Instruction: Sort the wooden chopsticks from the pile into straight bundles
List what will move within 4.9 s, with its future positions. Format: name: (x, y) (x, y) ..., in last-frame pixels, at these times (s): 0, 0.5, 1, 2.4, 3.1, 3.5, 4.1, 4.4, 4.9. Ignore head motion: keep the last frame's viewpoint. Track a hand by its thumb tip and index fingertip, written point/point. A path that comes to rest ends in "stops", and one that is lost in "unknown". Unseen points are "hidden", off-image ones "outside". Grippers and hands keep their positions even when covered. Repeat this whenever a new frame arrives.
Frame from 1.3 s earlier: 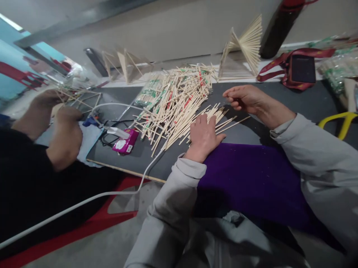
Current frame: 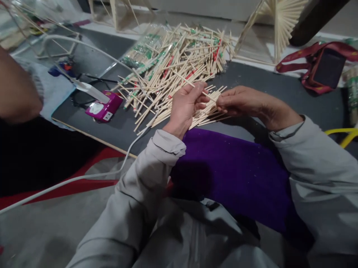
wooden chopstick: (196, 88) (193, 80) (199, 70) (197, 76) (202, 81) (203, 82) (206, 83) (204, 76) (194, 69)
left hand: (207, 79)/(206, 87) (206, 82)/(204, 90) (215, 88)/(214, 93) (211, 83)/(214, 81) (217, 88)/(216, 90) (215, 87)/(215, 87) (218, 90)/(218, 88) (221, 89)/(219, 85) (210, 80)/(211, 78)
right hand: (214, 104)/(224, 110) (212, 107)/(216, 112) (217, 106)/(214, 109) (212, 102)/(217, 107) (211, 110)/(221, 116) (212, 107)/(220, 112) (214, 108)/(218, 113) (217, 108)/(219, 111) (212, 101)/(216, 105)

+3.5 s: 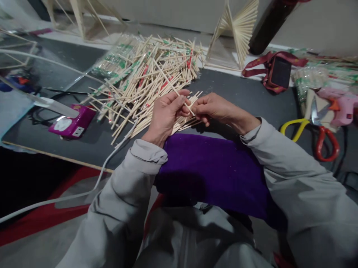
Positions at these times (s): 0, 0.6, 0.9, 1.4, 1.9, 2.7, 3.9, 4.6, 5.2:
wooden chopstick: (176, 91) (179, 92) (176, 86) (165, 80) (164, 84) (162, 88) (172, 94) (172, 93) (174, 91)
left hand: (188, 95)/(189, 95) (191, 98)/(191, 95) (192, 97)/(191, 93) (182, 89)/(183, 87) (181, 91)/(184, 87) (174, 88)/(177, 83) (181, 98)/(183, 97) (177, 94)/(181, 94) (184, 94)/(184, 99)
right hand: (189, 113)/(197, 117) (190, 114)/(195, 118) (193, 113)/(195, 117) (188, 108)/(191, 111) (189, 111)/(192, 115) (187, 107)/(188, 111) (192, 116)/(199, 121) (192, 113)/(191, 114) (187, 118)/(195, 123)

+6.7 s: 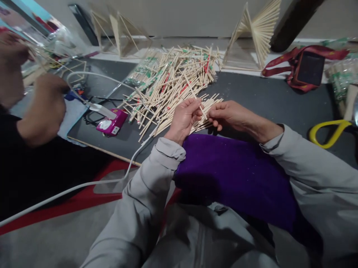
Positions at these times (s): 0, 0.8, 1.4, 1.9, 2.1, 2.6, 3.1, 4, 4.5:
wooden chopstick: (194, 95) (199, 98) (192, 91) (198, 92) (202, 87) (195, 93) (201, 94) (201, 83) (200, 83)
left hand: (202, 99)/(201, 105) (205, 100)/(205, 106) (200, 96)/(202, 96) (210, 101)/(208, 101) (211, 105)/(210, 105) (205, 100)/(207, 100) (210, 105)/(213, 105) (213, 104)/(216, 102) (211, 105)/(217, 102)

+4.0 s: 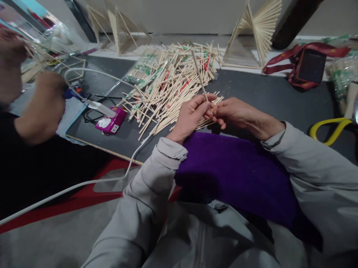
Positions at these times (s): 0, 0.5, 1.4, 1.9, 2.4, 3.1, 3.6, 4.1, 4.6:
wooden chopstick: (201, 80) (201, 80) (221, 75) (192, 96) (204, 79) (231, 102) (222, 116) hidden hidden
left hand: (213, 102)/(217, 99) (211, 103)/(217, 99) (217, 108)/(212, 107) (205, 98)/(205, 102) (214, 105)/(213, 106) (220, 120)/(219, 120) (213, 127)/(207, 121) (192, 107)/(191, 106) (163, 133)/(161, 134)
right hand: (207, 115)/(211, 119) (208, 112)/(209, 117) (203, 113)/(210, 118) (206, 112)/(207, 117) (212, 117)/(211, 121) (225, 97)/(222, 96) (244, 85)/(242, 82) (237, 88)/(236, 87) (233, 91)/(232, 92)

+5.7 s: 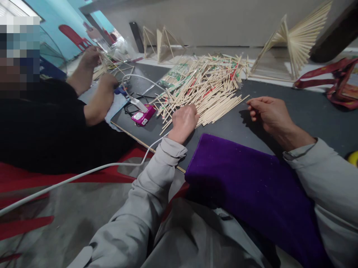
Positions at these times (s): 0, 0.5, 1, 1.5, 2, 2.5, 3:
wooden chopstick: hidden (249, 99) (235, 96) (229, 98) (229, 99) (234, 95) (253, 98)
left hand: (195, 115)/(196, 116) (259, 106)/(256, 110) (246, 98)/(238, 105) (242, 98)/(232, 104) (242, 98)/(231, 105) (246, 101)/(236, 108) (248, 110)/(251, 111)
right hand: (250, 104)/(249, 105) (251, 100)/(251, 104) (246, 101)/(247, 104) (237, 108)/(240, 113) (237, 114)/(240, 118) (238, 121)/(238, 123) (258, 94)/(257, 99)

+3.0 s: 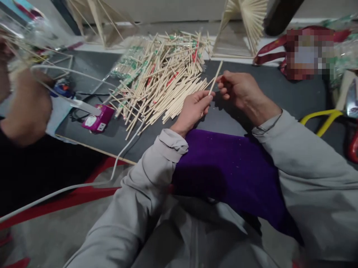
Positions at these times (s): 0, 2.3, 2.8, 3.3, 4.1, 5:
wooden chopstick: (214, 82) (281, 77) (223, 119) (189, 114) (204, 115) (204, 115)
small bunch of wooden chopsticks: (187, 100) (187, 100) (187, 100) (187, 100) (202, 101) (201, 105)
left hand: (212, 95)/(215, 96) (225, 105)/(222, 103) (221, 121)/(219, 123) (207, 113)/(207, 113) (186, 102)/(188, 105) (183, 105)/(186, 103)

